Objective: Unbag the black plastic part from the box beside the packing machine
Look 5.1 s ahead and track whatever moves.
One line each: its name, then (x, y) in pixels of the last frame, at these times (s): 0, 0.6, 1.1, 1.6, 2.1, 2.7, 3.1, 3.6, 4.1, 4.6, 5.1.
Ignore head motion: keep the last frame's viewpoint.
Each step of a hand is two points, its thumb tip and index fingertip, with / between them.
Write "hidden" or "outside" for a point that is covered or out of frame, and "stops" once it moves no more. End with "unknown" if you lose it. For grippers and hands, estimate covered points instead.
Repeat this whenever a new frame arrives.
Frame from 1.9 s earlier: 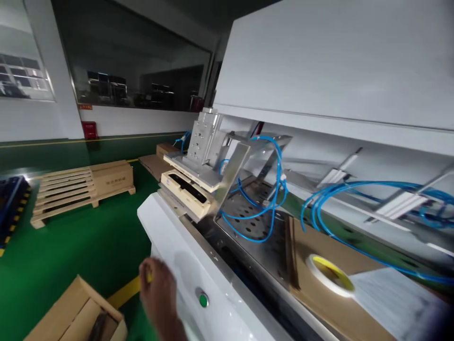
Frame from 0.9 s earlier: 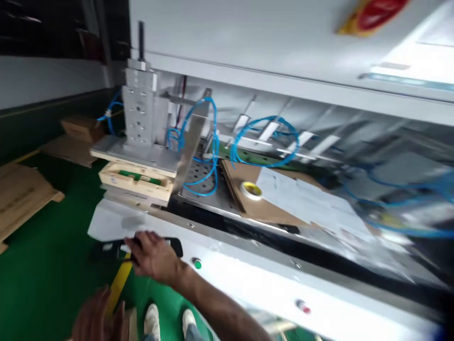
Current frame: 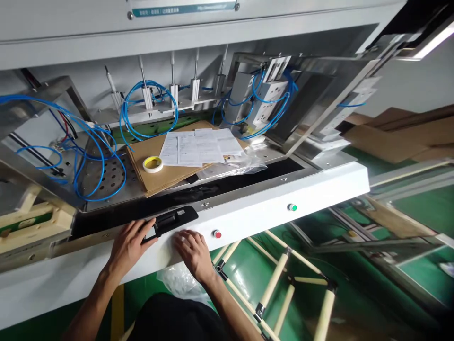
clear plastic bag: hidden (174, 240) (174, 240) (174, 240) (174, 240) (174, 240) (174, 240) (176, 225) (174, 216) (173, 212) (173, 218)
left hand: (154, 235)/(155, 218) (162, 231)/(165, 218) (144, 253)/(134, 242) (132, 249)/(136, 249) (128, 241)/(133, 241) (127, 238)/(130, 232) (128, 238)/(129, 229) (156, 238)/(156, 222) (155, 235)/(156, 220) (155, 229)/(155, 226) (151, 231)/(152, 226)
right hand: (177, 242)/(173, 236) (180, 245)/(173, 238) (180, 237)/(173, 233) (180, 242)/(176, 232) (192, 220)/(183, 215) (201, 202)/(196, 195) (160, 219)/(157, 215) (160, 228)/(159, 220) (165, 232)/(158, 225) (156, 216)/(160, 219) (177, 233)/(174, 236)

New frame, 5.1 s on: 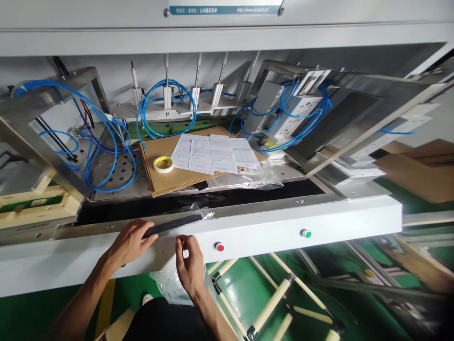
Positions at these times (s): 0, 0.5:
left hand: (153, 231)/(155, 226) (150, 221)/(150, 227)
right hand: (179, 239)/(175, 240) (169, 237)/(166, 243)

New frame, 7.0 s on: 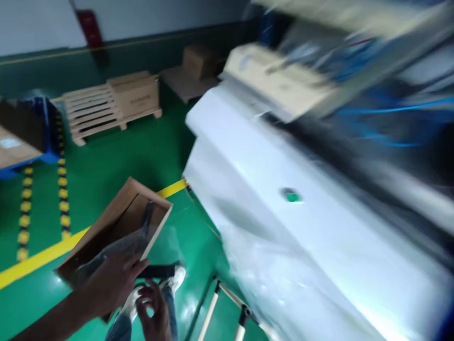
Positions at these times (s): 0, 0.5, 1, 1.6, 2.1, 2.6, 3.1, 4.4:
black plastic switch panel: (113, 254) outside (436, 257) outside (400, 243) stops
black plastic switch panel: (156, 272) (260, 299) outside outside outside hidden hidden hidden
clear plastic bag: (113, 254) outside (453, 270) outside (403, 244) stops
left hand: (132, 275)/(150, 262) outside outside outside (437, 240)/(434, 242) outside (357, 213)/(401, 194) (265, 77)/(268, 73)

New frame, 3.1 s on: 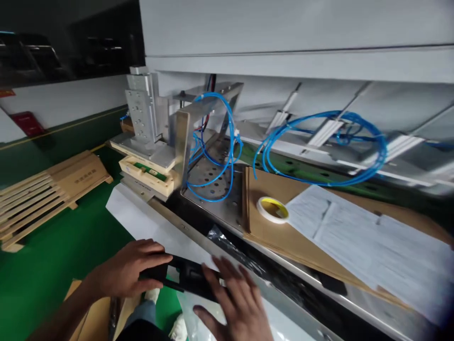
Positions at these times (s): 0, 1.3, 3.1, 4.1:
black plastic switch panel: (183, 275) hidden (148, 185) hidden
left hand: (157, 282)/(171, 260) (132, 178)/(136, 173) (169, 296)/(173, 278) (202, 237)/(202, 228)

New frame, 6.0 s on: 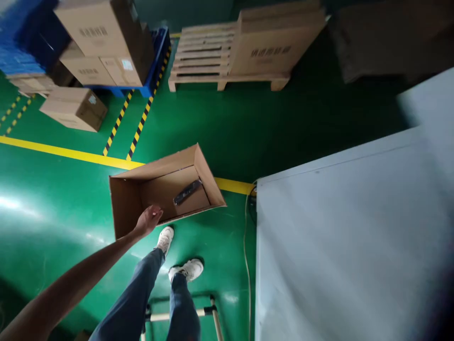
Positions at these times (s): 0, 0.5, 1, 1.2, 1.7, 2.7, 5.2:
black plastic switch panel: (187, 192) (176, 211) (161, 238) (153, 325) outside outside outside
clear plastic bag: (187, 192) (178, 210) (164, 236) (158, 323) outside outside outside

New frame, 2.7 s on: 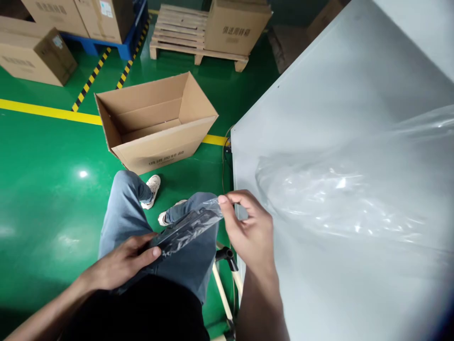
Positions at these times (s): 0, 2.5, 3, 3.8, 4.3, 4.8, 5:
black plastic switch panel: (170, 242) (156, 190) (162, 198) (171, 211) (173, 221) (162, 237) (170, 242)
clear plastic bag: (179, 235) (159, 188) (152, 180) (173, 205) (177, 217) (171, 235) (178, 239)
left hand: (160, 245)/(166, 237) (146, 197)/(162, 205) unknown
right hand: (219, 195)/(220, 205) (176, 216)/(175, 222) (172, 223)/(171, 226) (180, 205)/(182, 205) (195, 199)/(199, 194) (231, 191)/(225, 198) (217, 187)/(214, 191)

